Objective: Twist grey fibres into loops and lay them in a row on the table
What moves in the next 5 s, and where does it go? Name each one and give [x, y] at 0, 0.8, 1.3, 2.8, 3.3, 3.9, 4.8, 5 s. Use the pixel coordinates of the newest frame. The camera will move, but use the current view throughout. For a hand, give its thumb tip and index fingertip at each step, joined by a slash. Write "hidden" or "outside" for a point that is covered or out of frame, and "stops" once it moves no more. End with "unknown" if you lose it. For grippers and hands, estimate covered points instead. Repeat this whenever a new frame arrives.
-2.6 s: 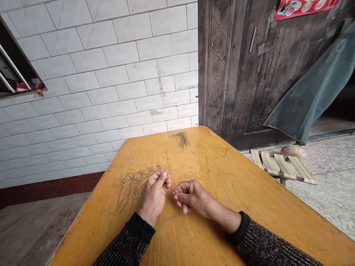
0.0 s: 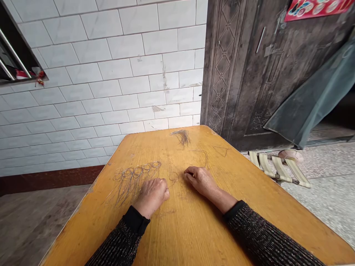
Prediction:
thin grey fibre strand: [175, 180] [180, 182] [181, 181] [192, 178] [198, 180] [195, 184] [190, 189] [185, 187]
left hand: [162, 188]/[164, 191] [175, 174]/[174, 176] [175, 175]/[177, 177] [173, 180]/[176, 182] [166, 175]/[168, 179] [174, 181]/[177, 183] [177, 182]/[180, 183] [170, 178]/[174, 179]
right hand: [188, 174]/[185, 177] [179, 175]/[181, 183] [181, 175]/[180, 175] [188, 170]/[191, 174] [190, 173]/[192, 176] [185, 174]/[188, 178] [181, 183]/[185, 186] [181, 181]/[182, 182]

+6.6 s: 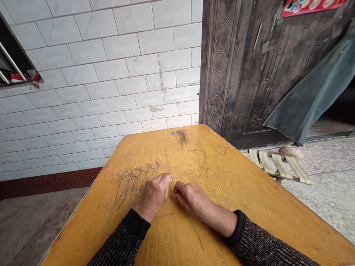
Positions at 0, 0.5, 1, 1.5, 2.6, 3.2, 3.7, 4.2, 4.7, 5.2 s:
thin grey fibre strand: [177, 194] [178, 197] [180, 190] [184, 188] [187, 188] [184, 184] [189, 179] [189, 182] [193, 181] [195, 180]
left hand: [168, 179]/[172, 181] [168, 178]/[172, 183] [171, 177]/[175, 176] [173, 183]/[176, 182] [168, 185]/[172, 189] [164, 183]/[168, 188] [175, 177]/[177, 183] [193, 197]/[194, 200] [196, 201]/[199, 206] [200, 205]/[203, 214]
right hand: [178, 196]/[177, 196] [176, 196]/[177, 200] [176, 181]/[182, 186] [178, 179]/[180, 181] [183, 183]/[181, 188] [182, 180]/[183, 187] [188, 169]/[185, 171] [187, 170]/[185, 174] [190, 168]/[187, 171] [193, 167]/[189, 169]

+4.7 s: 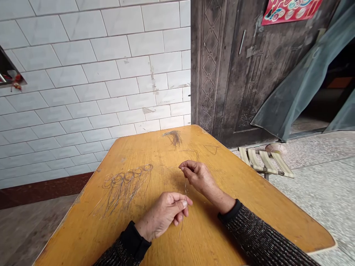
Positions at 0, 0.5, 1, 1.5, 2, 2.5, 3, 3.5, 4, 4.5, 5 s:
thin grey fibre strand: [185, 181] [187, 180] [189, 178] [191, 175] [185, 170] [175, 165] [195, 156] [198, 158] stops
left hand: [189, 201]/[191, 206] [192, 205]/[195, 214] [193, 209]/[196, 218] [192, 210]/[195, 219] [186, 201]/[189, 207] [181, 192]/[184, 199] [175, 192]/[180, 191] [178, 194]/[183, 196] [178, 195]/[183, 196] [179, 196]/[183, 197] [154, 181]/[157, 182]
right hand: [183, 169]/[180, 172] [185, 167]/[182, 170] [188, 165]/[184, 167] [191, 163]/[187, 165] [190, 155]/[186, 154] [175, 173]/[174, 175] [190, 155]/[193, 157] [198, 161]/[196, 162] [200, 161]/[200, 164] [200, 160]/[201, 165] [184, 167]/[183, 171]

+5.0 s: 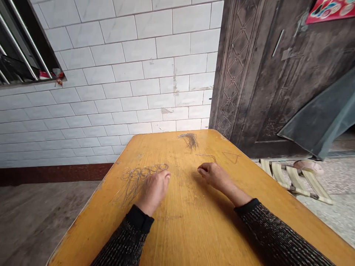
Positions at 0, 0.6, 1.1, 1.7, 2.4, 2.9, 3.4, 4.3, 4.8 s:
thin grey fibre strand: hidden [160, 172] [161, 174] [163, 177] [187, 180] [187, 186] stops
left hand: [171, 179]/[173, 181] [160, 180]/[160, 180] [160, 178]/[161, 182] [160, 166]/[158, 172] [183, 191]/[185, 195] [187, 187]/[184, 177] [181, 180]/[180, 176] [172, 169]/[177, 168] [178, 175]/[184, 177]
right hand: [201, 170]/[200, 175] [193, 182]/[192, 186] [192, 182]/[191, 186] [192, 183]/[191, 186] [187, 175]/[185, 176] [184, 176]/[186, 180] [186, 174]/[187, 176] [186, 183]/[182, 184] [188, 182]/[186, 188]

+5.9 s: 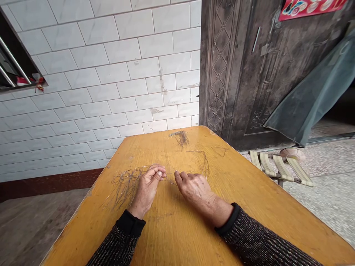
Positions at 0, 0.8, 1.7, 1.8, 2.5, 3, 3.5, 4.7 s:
thin grey fibre strand: [175, 183] [180, 169] [180, 172] [180, 172] [179, 182] [188, 189] [191, 192] [198, 191]
left hand: [163, 172]/[166, 173] [151, 175]/[157, 174] [167, 182]/[166, 179] [169, 176]/[170, 175] [170, 175]/[168, 178] [174, 179]/[173, 182] [171, 184]/[173, 182] [171, 184]/[171, 189]
right hand: [182, 181]/[176, 175] [189, 171]/[189, 176] [185, 173]/[186, 179] [186, 173]/[185, 177] [177, 179]/[172, 173] [176, 174]/[178, 181] [178, 178]/[175, 181] [180, 180]/[179, 184]

